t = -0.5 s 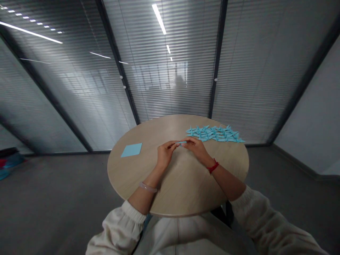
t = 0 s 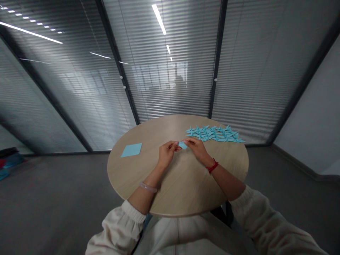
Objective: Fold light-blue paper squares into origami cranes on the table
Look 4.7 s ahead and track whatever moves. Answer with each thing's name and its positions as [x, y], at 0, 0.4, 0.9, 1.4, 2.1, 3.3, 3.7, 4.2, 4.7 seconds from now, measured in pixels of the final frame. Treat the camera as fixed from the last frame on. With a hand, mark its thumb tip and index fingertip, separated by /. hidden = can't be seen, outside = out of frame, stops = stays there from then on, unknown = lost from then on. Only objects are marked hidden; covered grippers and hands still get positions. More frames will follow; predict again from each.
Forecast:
light-blue folded origami paper: [182, 145] [185, 146] [182, 140] [180, 145] [179, 146] [178, 147] [177, 147] [174, 145] [174, 145]
left hand: [179, 142]/[180, 144] [186, 150]/[185, 153] [182, 146]/[183, 148] [180, 143]/[180, 140] [180, 143]/[180, 145] [180, 143]/[177, 145] [178, 141]/[175, 143] [175, 139]/[172, 141] [175, 140]/[173, 142]
right hand: [184, 141]/[182, 143] [184, 142]/[185, 138] [185, 142]/[185, 139] [182, 144]/[182, 145] [181, 145]/[181, 146] [177, 152]/[178, 158] [177, 154]/[178, 159] [178, 151]/[177, 152] [178, 152]/[177, 152]

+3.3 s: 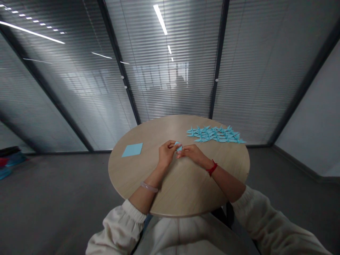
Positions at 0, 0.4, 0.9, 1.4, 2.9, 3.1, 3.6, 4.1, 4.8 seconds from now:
left hand: [181, 144]/[178, 145] [179, 141]/[176, 144] [176, 140]/[173, 142] [175, 140]/[174, 143] [176, 140]/[175, 138] [177, 142]/[176, 138] [181, 144]/[180, 142] [183, 146]/[182, 140] [181, 146]/[179, 141]
right hand: [177, 152]/[178, 158] [178, 154]/[179, 160] [178, 152]/[177, 153] [178, 152]/[178, 152] [180, 151]/[181, 152] [181, 151]/[182, 150] [179, 149]/[184, 146] [181, 147]/[184, 147] [182, 146]/[183, 146]

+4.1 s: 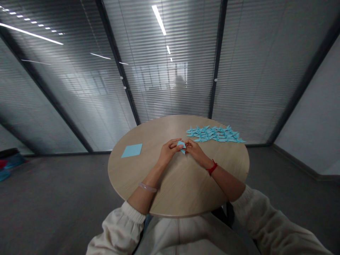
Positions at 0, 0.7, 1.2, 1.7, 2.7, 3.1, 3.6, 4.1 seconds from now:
left hand: [183, 145]/[182, 140] [181, 146]/[178, 141] [181, 145]/[179, 143] [181, 145]/[180, 146] [179, 144]/[177, 144] [180, 144]/[178, 143] [177, 141]/[177, 141] [176, 142]/[178, 143]
right hand: [181, 147]/[184, 147] [182, 146]/[183, 146] [183, 143]/[184, 146] [182, 144]/[183, 147] [182, 144]/[183, 146] [180, 147]/[183, 146] [179, 153]/[176, 146] [178, 153]/[176, 149]

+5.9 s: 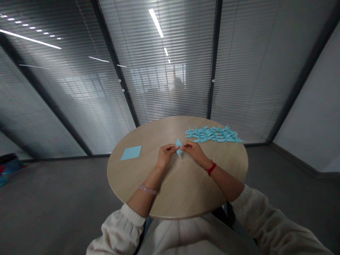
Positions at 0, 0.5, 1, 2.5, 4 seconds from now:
left hand: [181, 147]/[179, 148] [181, 148]/[179, 146] [181, 147]/[180, 149] [175, 143]/[174, 143] [176, 144]/[175, 145]
right hand: [180, 147]/[182, 150] [180, 148]/[183, 151] [176, 154]/[177, 152] [184, 143]/[185, 147] [180, 149]/[179, 147]

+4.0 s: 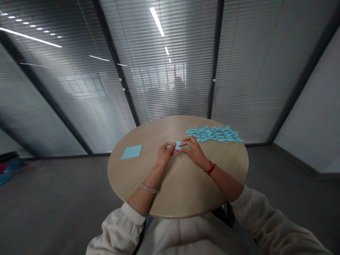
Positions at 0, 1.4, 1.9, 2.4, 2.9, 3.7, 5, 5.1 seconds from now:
right hand: [180, 149]/[179, 146] [182, 146]/[183, 148] [183, 146]/[188, 141] [183, 146]/[188, 140] [182, 149]/[186, 138] [185, 147]/[189, 133] [184, 146]/[177, 141] [184, 146]/[176, 142]

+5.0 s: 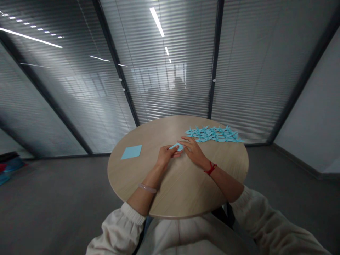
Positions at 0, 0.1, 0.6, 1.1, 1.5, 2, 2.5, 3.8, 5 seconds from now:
right hand: [184, 146]/[177, 142] [184, 147]/[177, 142] [182, 146]/[180, 146] [183, 146]/[177, 145] [183, 145]/[179, 141] [182, 146]/[182, 145] [182, 145]/[182, 145] [181, 147]/[182, 149] [185, 145]/[181, 145]

